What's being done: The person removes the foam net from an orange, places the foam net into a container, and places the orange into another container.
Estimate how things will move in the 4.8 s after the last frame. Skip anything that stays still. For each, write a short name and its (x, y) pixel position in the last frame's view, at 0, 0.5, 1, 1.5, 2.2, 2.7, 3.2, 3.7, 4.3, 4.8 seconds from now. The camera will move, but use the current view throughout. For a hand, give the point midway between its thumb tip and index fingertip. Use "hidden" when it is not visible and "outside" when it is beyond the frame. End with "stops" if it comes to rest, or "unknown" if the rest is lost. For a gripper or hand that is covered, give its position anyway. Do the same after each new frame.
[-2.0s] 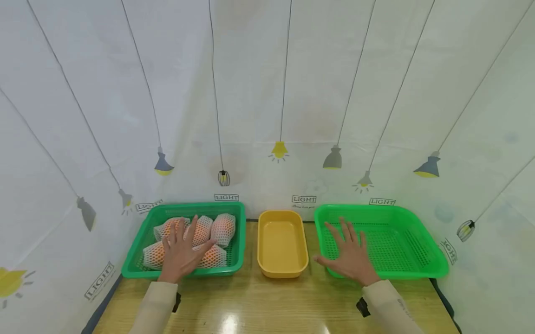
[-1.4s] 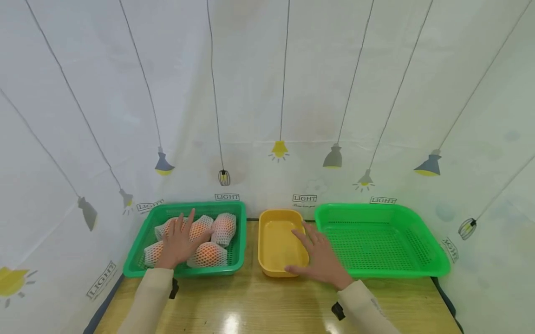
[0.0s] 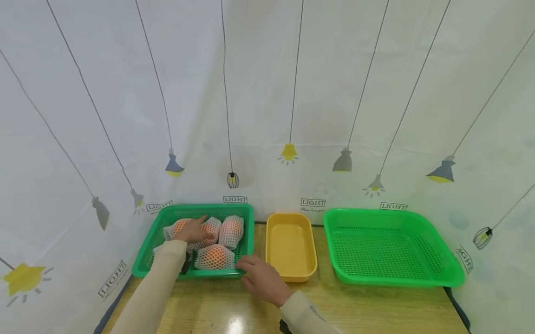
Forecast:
orange: (208, 231) (209, 232) (211, 232) (210, 232) (207, 229) (212, 226) (230, 227) (247, 227) (262, 236) (281, 265)
white foam net: (210, 230) (211, 231) (213, 231) (212, 231) (208, 228) (214, 225) (232, 227) (248, 227) (262, 235) (281, 264)
left hand: (214, 223) (216, 229) (216, 229) (215, 229) (215, 222) (218, 217) (234, 219) (250, 220) (260, 229) (277, 256)
right hand: (241, 267) (239, 264) (240, 264) (239, 264) (239, 265) (239, 265) (239, 266) (237, 267) (271, 261) (290, 262)

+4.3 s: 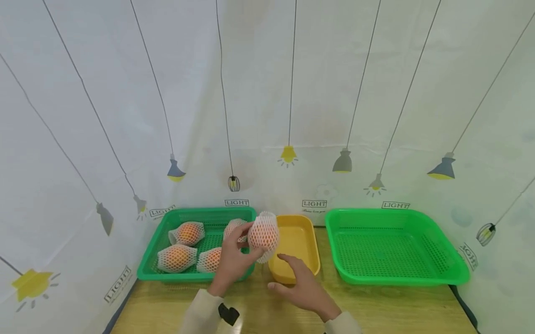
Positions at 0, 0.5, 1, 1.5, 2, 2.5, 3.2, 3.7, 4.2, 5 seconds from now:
orange: (263, 238) (284, 266) (295, 295) (293, 310) stops
white foam net: (263, 237) (284, 265) (294, 294) (293, 309) stops
left hand: (262, 231) (279, 258) (290, 284) (291, 293) (292, 297) stops
right hand: (273, 262) (293, 263) (296, 282) (294, 295) (295, 297) (293, 296) (296, 296) (293, 297) stops

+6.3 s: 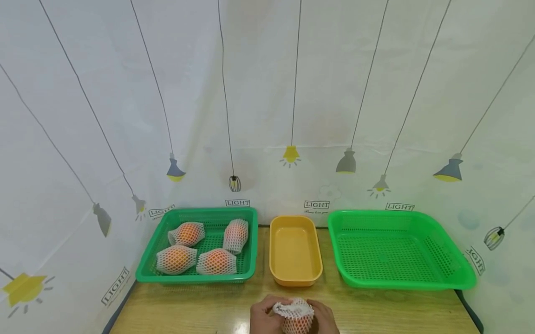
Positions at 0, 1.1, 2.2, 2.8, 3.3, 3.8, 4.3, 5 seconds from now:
white foam net: (295, 315) (296, 316) (282, 267) (287, 237) (294, 225) (298, 222) (298, 226) (301, 234)
left hand: (290, 296) (289, 298) (277, 252) (284, 225) (290, 218) (294, 215) (295, 220) (298, 236)

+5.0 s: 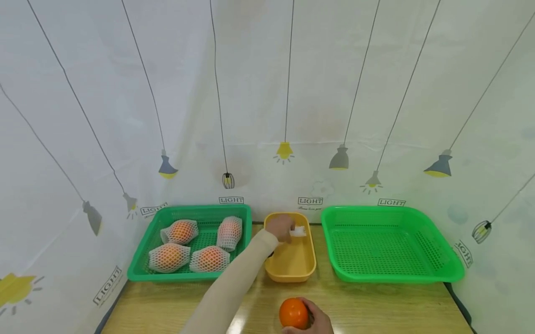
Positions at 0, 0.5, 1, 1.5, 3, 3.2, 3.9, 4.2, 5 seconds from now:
orange: (293, 314) (294, 313) (294, 314) (303, 305) (350, 232) (349, 230) (348, 232) (347, 237) (343, 234)
white foam net: (295, 231) (294, 239) (290, 245) stops
left hand: (292, 233) (289, 237) (295, 240) (306, 236) (342, 268) stops
right hand: (291, 302) (291, 302) (291, 301) (299, 293) (346, 224) (344, 223) (341, 229) (342, 235) (338, 232)

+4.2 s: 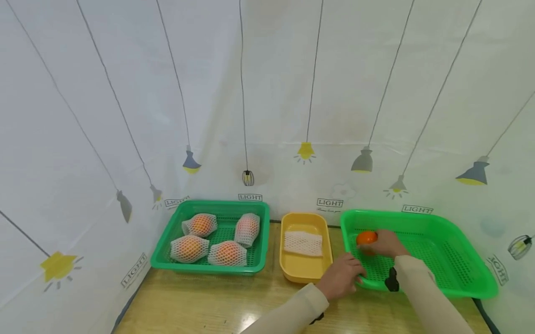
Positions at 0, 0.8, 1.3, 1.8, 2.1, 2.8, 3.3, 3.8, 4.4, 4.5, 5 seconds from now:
orange: (368, 242) (363, 239) (358, 236) stops
left hand: (358, 272) (358, 273) (357, 273) (358, 273) (358, 273) (357, 273) (360, 274) (349, 255) (303, 231) (296, 228) (268, 218)
right hand: (361, 240) (357, 236) (354, 231) (356, 226) (358, 225) (357, 226) (361, 228) (360, 230) (336, 242) (330, 245) (305, 258)

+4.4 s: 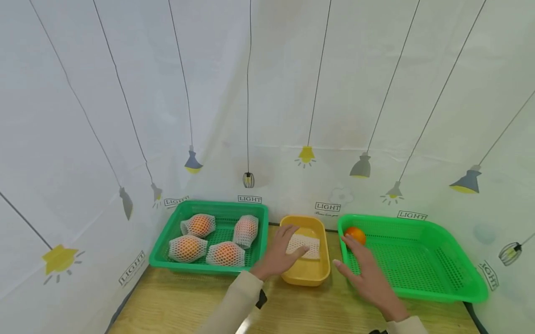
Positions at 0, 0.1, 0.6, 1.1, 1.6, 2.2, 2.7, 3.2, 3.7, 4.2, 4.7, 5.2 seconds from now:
orange in white foam net: (246, 231) (246, 231) (246, 231) (246, 231) (246, 231) (246, 231) (247, 230) (250, 223) (257, 217) (273, 216) (282, 221) (289, 249)
left hand: (302, 233) (295, 229) (267, 219) (250, 213) (249, 210) (250, 224) (252, 222) (255, 213) (263, 207) (278, 207) (284, 211) (289, 239)
right hand: (334, 243) (329, 247) (304, 259) (270, 267) (252, 267) (249, 265) (251, 265) (251, 266) (251, 266) (253, 265) (272, 264) (305, 261)

